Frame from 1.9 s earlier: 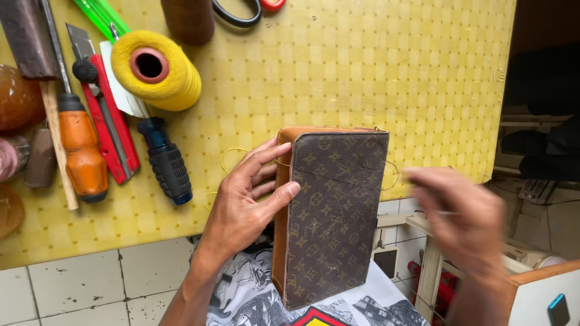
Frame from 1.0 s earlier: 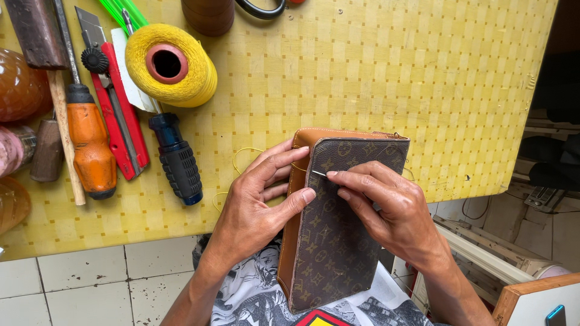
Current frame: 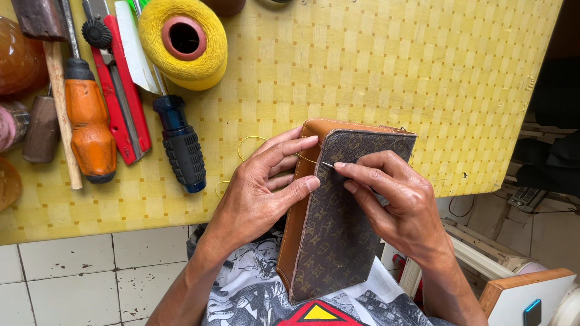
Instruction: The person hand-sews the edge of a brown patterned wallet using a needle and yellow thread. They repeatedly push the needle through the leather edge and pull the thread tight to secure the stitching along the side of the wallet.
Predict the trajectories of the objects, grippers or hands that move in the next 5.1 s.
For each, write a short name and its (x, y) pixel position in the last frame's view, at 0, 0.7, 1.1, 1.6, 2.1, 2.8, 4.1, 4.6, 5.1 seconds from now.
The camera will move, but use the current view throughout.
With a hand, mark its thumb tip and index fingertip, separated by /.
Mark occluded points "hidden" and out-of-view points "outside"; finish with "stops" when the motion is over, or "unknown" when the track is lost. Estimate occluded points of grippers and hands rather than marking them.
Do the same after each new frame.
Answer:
brown patterned wallet: (344, 210) (346, 244) (364, 260) (370, 264) (364, 265) (402, 279) (363, 261) (342, 235) (344, 233)
sewing needle with dark handle: (330, 165) (397, 194) (436, 209) (442, 212) (428, 210) hidden (367, 204) (308, 175) (310, 169)
yellow sewing thread: (250, 140) (250, 140) (250, 140) (250, 140) (250, 140) (250, 140) (250, 140) (280, 180) (298, 189)
left hand: (315, 185)/(315, 143) (371, 222)/(379, 150) (407, 237)/(413, 204) (418, 237)/(428, 210) (410, 232)/(419, 210) (459, 257)/(468, 236) (363, 221)/(360, 203) (261, 197)/(265, 197) (284, 198)/(280, 160)
right hand: (350, 183)/(337, 166) (407, 205)/(400, 197) (441, 222)/(437, 212) (444, 221)/(450, 218) (433, 219)/(438, 215) (475, 248)/(472, 237) (377, 217)/(381, 214) (319, 187)/(321, 178) (317, 183)/(323, 176)

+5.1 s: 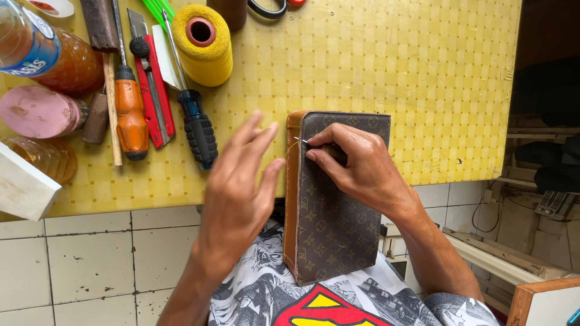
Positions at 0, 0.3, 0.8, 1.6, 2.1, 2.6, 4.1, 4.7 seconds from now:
sewing needle with dark handle: (304, 141) (306, 141) (306, 140) (306, 141) (301, 139) (309, 141) (361, 151) (323, 143)
yellow sewing thread: (292, 149) (291, 149) (288, 146) (296, 136) (293, 134) (296, 137) (311, 139) (308, 141)
left hand: (281, 160)/(274, 124) (282, 160)/(284, 160) (264, 157)/(265, 165) (288, 138)/(295, 134) (282, 141)/(290, 132) (287, 137)/(297, 135) (281, 133)/(282, 123) (282, 133)/(284, 125)
right hand: (311, 153)/(315, 147) (312, 153)/(318, 148) (314, 149)/(318, 146) (312, 151)/(314, 141) (308, 144)/(309, 136) (305, 141)/(326, 144) (371, 158)/(368, 152) (333, 145)/(332, 143)

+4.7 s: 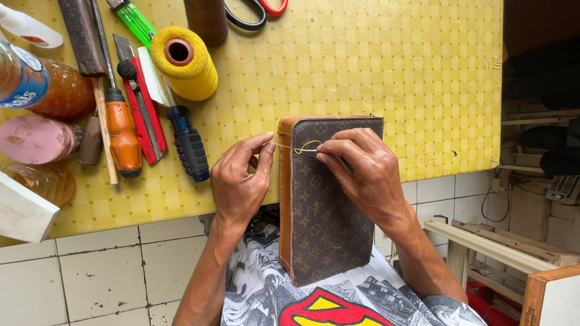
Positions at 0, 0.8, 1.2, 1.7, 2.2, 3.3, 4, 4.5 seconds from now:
brown patterned wallet: (330, 197) (330, 190) (328, 189) (335, 187) (335, 187) (336, 183) (332, 183) (326, 199)
sewing needle with dark handle: (311, 150) (308, 151) (308, 151) hidden hidden (323, 147) (325, 157) hidden
left hand: (272, 143)/(273, 135) (274, 141)/(275, 134) (275, 141)/(274, 134) (266, 135)/(268, 128) (273, 182)/(273, 177) (281, 151)/(280, 141) (275, 136)/(273, 155) (278, 150)/(270, 135)
right hand: (321, 151)/(320, 149) (317, 153)/(317, 151) (315, 154)/(316, 151) (381, 159)/(374, 156) (497, 213)/(507, 191) (316, 149)/(320, 145) (307, 148)/(306, 146) (314, 144)/(313, 140)

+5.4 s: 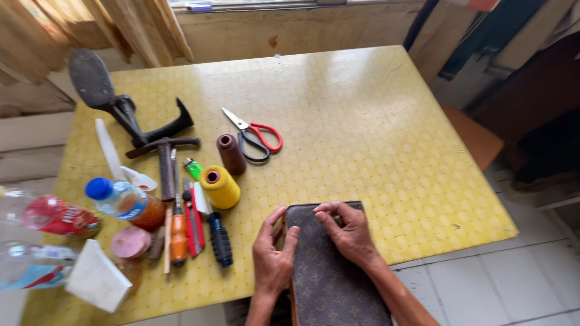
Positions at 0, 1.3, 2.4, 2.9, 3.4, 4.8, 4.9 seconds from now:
left hand: (295, 228)/(286, 208) (291, 227)/(285, 210) (304, 238)/(291, 207) (304, 241)/(294, 212) stops
right hand: (318, 214)/(316, 213) (316, 216)/(315, 215) (337, 221)/(336, 217) (462, 175)/(455, 167) unknown

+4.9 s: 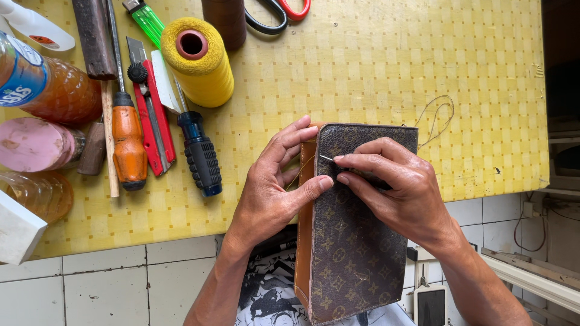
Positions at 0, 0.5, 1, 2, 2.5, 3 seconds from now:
brown patterned wallet: (357, 223) (343, 218) (358, 234) (350, 218) (363, 204) (364, 198)
sewing needle with dark handle: (328, 158) (337, 167) (433, 212) (367, 187) (348, 166) (353, 168)
left hand: (329, 184)/(317, 132) (319, 181)/(322, 144) (398, 221)/(412, 187) (366, 216)/(362, 165) (346, 185)/(345, 150) (347, 184)/(345, 151)
right hand: (341, 175)/(338, 160) (353, 185)/(349, 171) (435, 225)/(439, 217) (380, 201)/(375, 193) (366, 178)/(352, 166) (364, 182)/(363, 171)

